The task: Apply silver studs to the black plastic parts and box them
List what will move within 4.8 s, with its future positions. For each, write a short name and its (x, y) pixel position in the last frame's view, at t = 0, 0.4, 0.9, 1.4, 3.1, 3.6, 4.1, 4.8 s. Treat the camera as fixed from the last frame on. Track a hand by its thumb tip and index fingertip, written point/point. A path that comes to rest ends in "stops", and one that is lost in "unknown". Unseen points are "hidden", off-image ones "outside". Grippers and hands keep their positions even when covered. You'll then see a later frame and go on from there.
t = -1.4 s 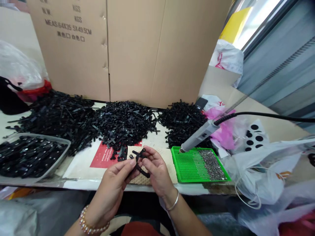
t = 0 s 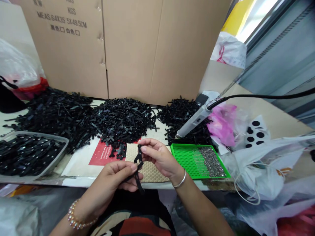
black plastic hinged assembly: (139, 167) (139, 164) (138, 160) (137, 158) hidden hidden (141, 162) (165, 158)
grey electric screwdriver: (194, 122) (194, 122) (194, 122) (194, 122) hidden hidden hidden (224, 141)
left hand: (140, 166)/(140, 172) (141, 163)/(143, 167) (142, 160)/(142, 165) (141, 157)/(141, 160) unknown

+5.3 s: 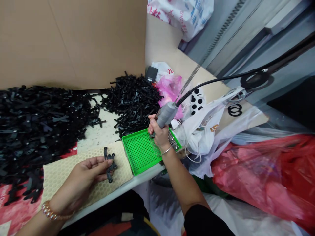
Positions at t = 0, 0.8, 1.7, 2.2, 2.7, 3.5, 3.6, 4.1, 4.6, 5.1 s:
grey electric screwdriver: (164, 117) (164, 117) (133, 119) (133, 119) (132, 122) (130, 122) (129, 123) (121, 123) (170, 116) (165, 118)
right hand: (151, 119)/(150, 118) (149, 121)/(149, 121) (108, 125)/(108, 121) (108, 127)/(107, 124) (106, 130)/(107, 125) (102, 132)/(104, 127) (101, 132)/(103, 127) (93, 138)/(98, 136) (156, 117)/(156, 114) (153, 121)/(153, 118)

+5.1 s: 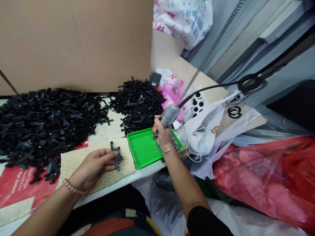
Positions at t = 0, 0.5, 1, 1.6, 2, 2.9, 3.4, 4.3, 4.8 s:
grey electric screwdriver: (167, 118) (167, 118) (173, 118) (135, 127) (135, 127) (136, 129) (131, 131) (170, 115) (168, 118)
right hand: (156, 119)/(156, 117) (155, 120)/(155, 119) (156, 118)/(154, 114) (118, 132)/(118, 128) (117, 134)/(118, 130) (117, 136)/(118, 131) (111, 141)/(113, 140) (157, 117)/(157, 115) (156, 120)/(156, 118)

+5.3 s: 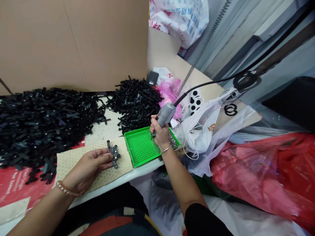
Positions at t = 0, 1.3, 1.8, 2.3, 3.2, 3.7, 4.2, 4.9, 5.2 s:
black plastic hinged assembly: (114, 154) (111, 155) (112, 154) (111, 155) (112, 155) (89, 142) hidden hidden hidden
grey electric screwdriver: (164, 117) (121, 122) (121, 122) (121, 123) (106, 128) (100, 141) (94, 157) (124, 119) (124, 119)
left hand: (115, 157)/(115, 153) (116, 157)/(115, 152) (116, 157)/(115, 153) (116, 157)/(115, 153) (116, 157)/(113, 156) (97, 150)/(100, 144) unknown
right hand: (152, 119)/(152, 117) (110, 125)/(112, 122) (110, 126)/(112, 123) (110, 126)/(112, 123) (95, 138)/(104, 132) unknown

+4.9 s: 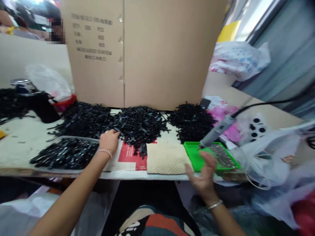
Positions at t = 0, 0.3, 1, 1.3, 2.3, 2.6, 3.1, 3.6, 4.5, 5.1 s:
black plastic cross piece: hidden hidden (130, 133) (155, 153) (157, 155) (154, 148) (154, 151) (158, 152) (164, 154) (163, 154)
long black plastic strip: hidden hidden (165, 140) (161, 154) (164, 162) (159, 154) (157, 161) (160, 165) (165, 166) (167, 166)
short black plastic link: hidden hidden hidden hidden hidden (169, 128) (167, 128) (159, 146) (166, 149) (163, 147)
left hand: (117, 137)/(120, 136) (119, 129)/(119, 132) (131, 131)/(132, 132) (158, 157)/(157, 157) (158, 152)/(158, 156) (156, 146)/(157, 151) (156, 149)/(160, 156) (160, 154)/(164, 166) (168, 157)/(168, 165) (168, 155)/(168, 161)
right hand: (188, 162)/(202, 153) (178, 141)/(174, 136) (170, 142)/(169, 139) (162, 155)/(163, 154) (163, 167)/(165, 165) (170, 132)/(167, 130) (168, 130)/(166, 126) (160, 149)/(160, 143) (166, 151)/(164, 145) (164, 152)/(161, 142)

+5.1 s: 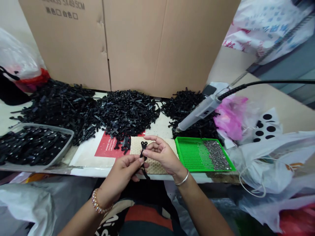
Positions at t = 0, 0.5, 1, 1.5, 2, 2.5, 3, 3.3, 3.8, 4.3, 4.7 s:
grey electric screwdriver: (198, 113) (198, 113) (198, 113) (198, 113) (198, 113) (239, 128) (240, 138) (236, 138) (235, 137) (232, 137) (241, 132)
black plastic cross piece: (143, 155) (143, 152) (137, 150) (141, 157) (146, 148) (169, 150) stops
long black plastic strip: (145, 170) (140, 167) (135, 161) (134, 153) (142, 140) (166, 143) stops
short black plastic link: (145, 146) (147, 144) (142, 145) (146, 159) (149, 154) (169, 158) stops
left hand: (147, 158)/(148, 162) (145, 156)/(144, 156) (138, 149)/(129, 142) (140, 158)/(140, 158) (148, 145)/(146, 145) (171, 150)/(170, 149) (169, 151)/(171, 150) (169, 152)/(170, 150) (170, 151)/(171, 150) (171, 152)/(171, 150) (174, 151)/(169, 151)
right hand: (144, 154)/(144, 139) (145, 151)/(146, 138) (143, 150)/(148, 147) (144, 164)/(147, 156) (189, 132)/(217, 121) (217, 128)/(217, 122) (218, 136)/(216, 134) (215, 136)/(213, 133) (214, 136)/(212, 134) (211, 136)/(210, 135) (219, 128)/(212, 121)

